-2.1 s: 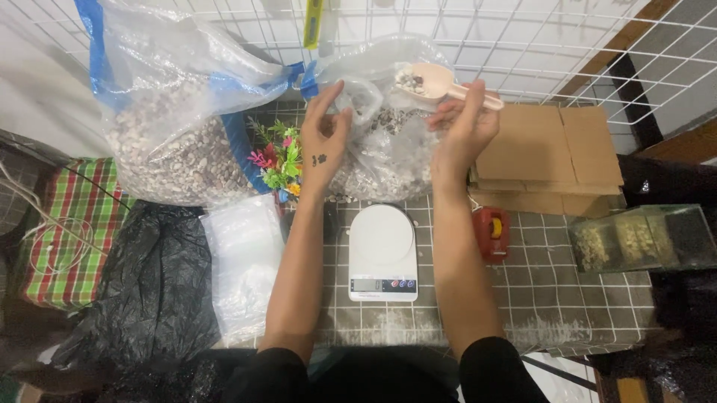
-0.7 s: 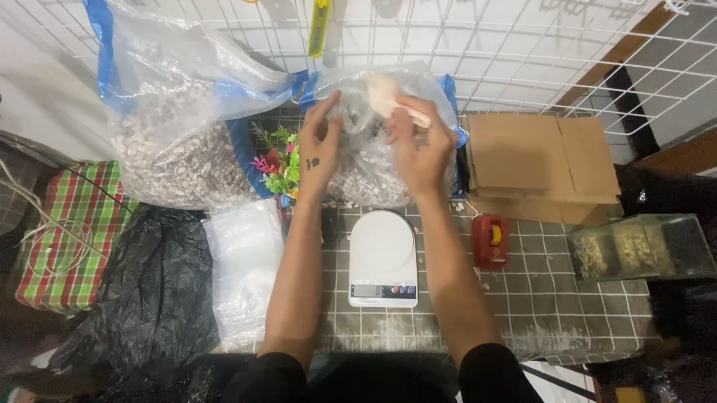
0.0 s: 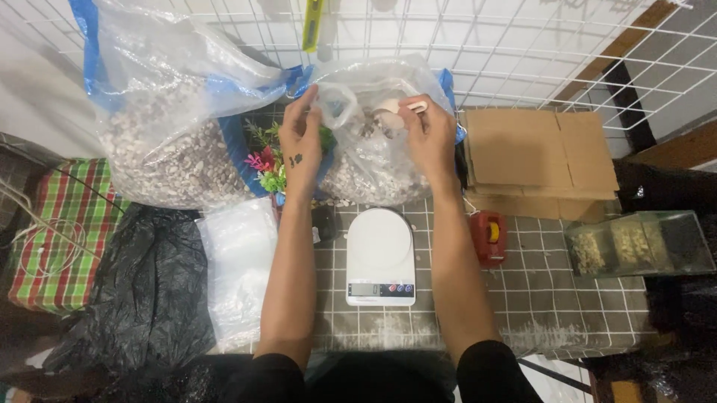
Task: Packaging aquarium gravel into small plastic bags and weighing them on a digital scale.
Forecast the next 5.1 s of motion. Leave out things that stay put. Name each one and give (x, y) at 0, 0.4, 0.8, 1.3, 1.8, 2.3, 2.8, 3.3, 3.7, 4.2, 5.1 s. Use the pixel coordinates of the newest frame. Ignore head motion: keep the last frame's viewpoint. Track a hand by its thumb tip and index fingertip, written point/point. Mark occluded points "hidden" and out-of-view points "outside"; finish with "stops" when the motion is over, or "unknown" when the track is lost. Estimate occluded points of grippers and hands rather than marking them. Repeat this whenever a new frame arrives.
pale peach plastic scoop: (400, 111) (405, 101) (397, 120) (397, 119) (402, 114) (430, 99) (378, 101) (397, 117) (394, 114) (396, 120) (374, 110)
left hand: (314, 109)/(314, 84) (321, 112)/(319, 87) (328, 110)/(315, 86) (313, 115)/(305, 87) (319, 108)/(306, 84) (341, 115)/(343, 92) (333, 111)/(333, 88) (304, 107)/(300, 87) (301, 102)/(301, 83) (331, 109)/(322, 98) (357, 134)/(342, 85)
right hand: (400, 108)/(399, 107) (406, 105)/(405, 104) (394, 107)/(399, 116) (407, 103)/(403, 115) (428, 103)/(415, 109) (470, 86)/(455, 100) (380, 116)/(378, 106) (406, 103)/(406, 107) (407, 103)/(402, 103) (417, 102)/(407, 111) (374, 113)/(373, 108)

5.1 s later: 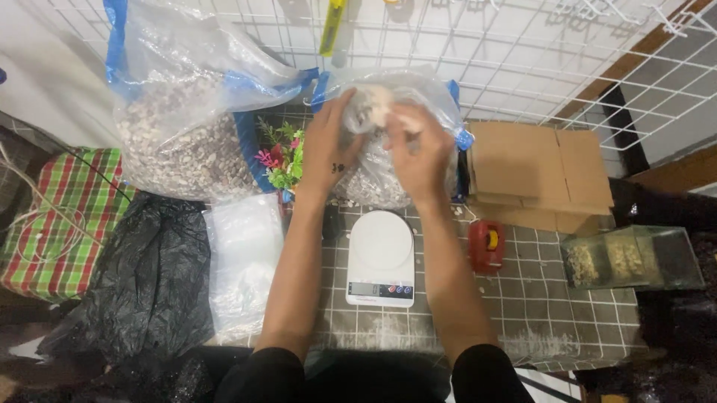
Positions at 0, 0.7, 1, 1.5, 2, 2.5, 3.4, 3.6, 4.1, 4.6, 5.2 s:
pale peach plastic scoop: (388, 112) (417, 127) (401, 126) (414, 118) (444, 101) (386, 111) (394, 121) (396, 116) (399, 112) (401, 109) (399, 120)
small clear plastic bag of gravel: (363, 119) (351, 120) (349, 115) (351, 114) (358, 117) (360, 119) (353, 112) (351, 111) (353, 113) (354, 116) (348, 120)
left hand: (366, 136)/(355, 88) (351, 131)/(349, 122) (344, 126)/(339, 117) (350, 118)/(348, 114) (373, 135)/(357, 92) (375, 133)/(356, 84) (354, 117)/(346, 114) (349, 112)/(346, 111) (359, 124)/(351, 104) (346, 111)/(346, 99) (330, 119)/(336, 99)
right hand: (387, 115)/(387, 110) (434, 107)/(433, 125) (415, 112)/(409, 120) (444, 109)/(432, 117) (487, 96)/(464, 103) (387, 120)/(388, 110) (406, 110)/(402, 115) (399, 116)/(396, 116) (409, 124)/(395, 118) (409, 118)/(400, 111) (406, 118)/(399, 117)

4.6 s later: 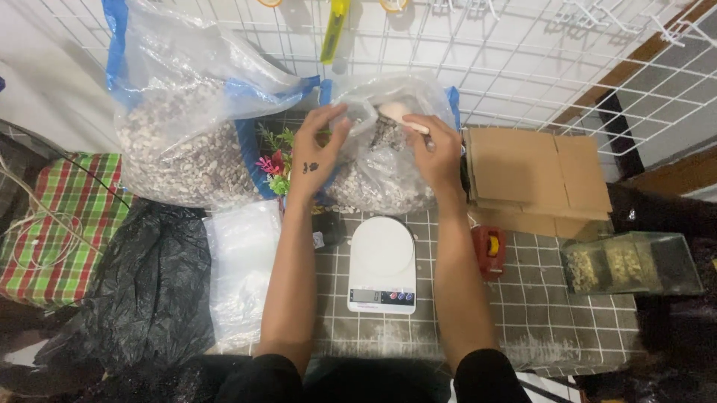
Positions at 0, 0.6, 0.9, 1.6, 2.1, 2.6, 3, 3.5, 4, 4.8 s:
pale peach plastic scoop: (402, 116) (400, 127) (407, 136) (423, 127) (441, 111) (387, 119) (415, 125) (409, 121) (426, 119) (408, 129)
small clear plastic bag of gravel: (355, 123) (349, 127) (351, 126) (354, 127) (367, 132) (366, 131) (354, 122) stops
left hand: (348, 119)/(347, 106) (331, 127)/(338, 106) (331, 124)/(336, 102) (336, 118)/(343, 102) (351, 128)/(358, 109) (348, 124)/(353, 98) (342, 119)/(332, 93) (354, 125)/(326, 92) (352, 124)/(326, 93) (345, 119)/(338, 96)
right hand: (410, 126)/(401, 118) (407, 125)/(400, 124) (420, 121)/(413, 132) (456, 111)/(441, 121) (484, 104)/(462, 112) (392, 127)/(390, 118) (421, 114)/(418, 122) (410, 127)/(409, 124) (426, 119)/(428, 116) (419, 123)/(413, 127)

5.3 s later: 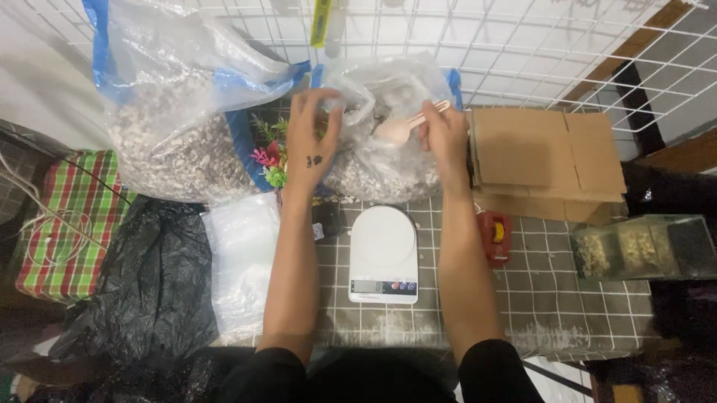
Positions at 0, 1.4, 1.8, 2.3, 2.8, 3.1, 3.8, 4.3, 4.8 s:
pale peach plastic scoop: (407, 125) (386, 96) (399, 114) (413, 109) (409, 112) (405, 118) (422, 117) (456, 102) (392, 104)
small clear plastic bag of gravel: (352, 111) (357, 113) (353, 112) (367, 108) (364, 109) (367, 114) (361, 107) (363, 108) (361, 118)
left hand: (335, 105)/(338, 92) (331, 110)/(341, 82) (376, 125)/(354, 84) (377, 141)/(391, 128) (375, 153)/(377, 150) (376, 159)/(378, 153) (367, 121)/(361, 99) (351, 111)/(356, 94) (347, 107)/(353, 93)
right hand: (426, 101)/(417, 125) (388, 112)/(385, 103) (404, 111)/(402, 121) (413, 111)/(404, 110) (406, 99)/(410, 104) (409, 98)/(410, 94) (443, 102)/(447, 97) (502, 89)/(498, 91) (416, 100)/(415, 99)

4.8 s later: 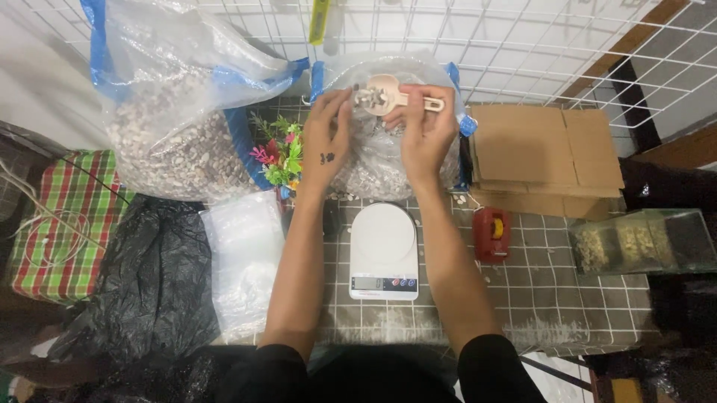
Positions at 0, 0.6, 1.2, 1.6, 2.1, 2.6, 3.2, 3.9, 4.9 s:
pale peach plastic scoop: (393, 97) (393, 95) (412, 105) (416, 95) (387, 98) (410, 116) (450, 99) (394, 98) (415, 119)
small clear plastic bag of gravel: (362, 112) (362, 105) (351, 107) (348, 107) (348, 115) (354, 113) (366, 110) (367, 109) (353, 106)
left hand: (348, 101)/(354, 87) (351, 105)/(350, 87) (331, 115)/(348, 104) (324, 118)/(346, 99) (328, 117)/(347, 92) (342, 104)/(347, 88) (360, 113)/(355, 83) (349, 114)/(355, 81) (332, 100)/(328, 77)
right hand: (417, 92)/(416, 92) (404, 102)/(401, 102) (429, 90)/(436, 90) (434, 90)/(436, 89) (400, 97)/(398, 98) (430, 94)/(433, 86) (495, 86)/(499, 82) (405, 101)/(401, 94) (434, 90)/(434, 83)

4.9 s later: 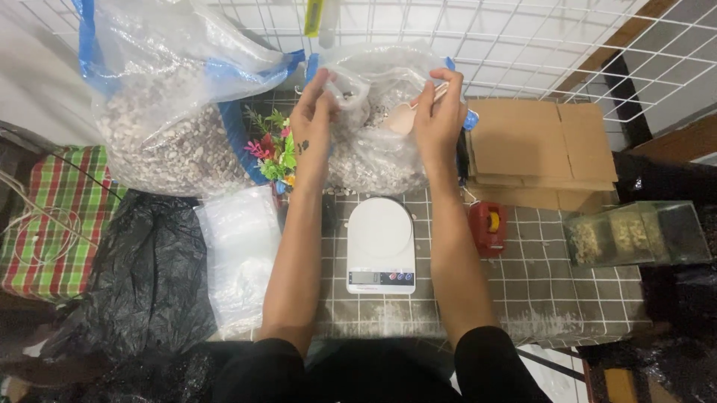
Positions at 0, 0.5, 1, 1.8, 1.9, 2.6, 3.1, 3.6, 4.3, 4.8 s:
pale peach plastic scoop: (411, 113) (406, 109) (443, 89) (425, 91) (427, 92) (400, 114) hidden hidden hidden (399, 152)
small clear plastic bag of gravel: (348, 101) (349, 101) (353, 104) (353, 100) (352, 100) (365, 119) (402, 164) (401, 214) (380, 241) (383, 247)
left hand: (328, 94)/(324, 71) (329, 94)/(326, 69) (337, 113)/(346, 83) (346, 110)/(346, 103) (348, 109)/(347, 103) (349, 98)/(350, 94) (398, 139)/(407, 134) (391, 215)/(394, 200) (335, 239)/(338, 214) (336, 236)/(344, 219)
right hand: (430, 84)/(430, 77) (428, 92)/(429, 93) (485, 78)/(486, 78) (445, 80)/(450, 71) (451, 77)/(454, 72) (400, 115)/(407, 97) (407, 142)/(418, 147) (405, 190)/(430, 204) (394, 247)/(410, 196) (436, 206)/(430, 199)

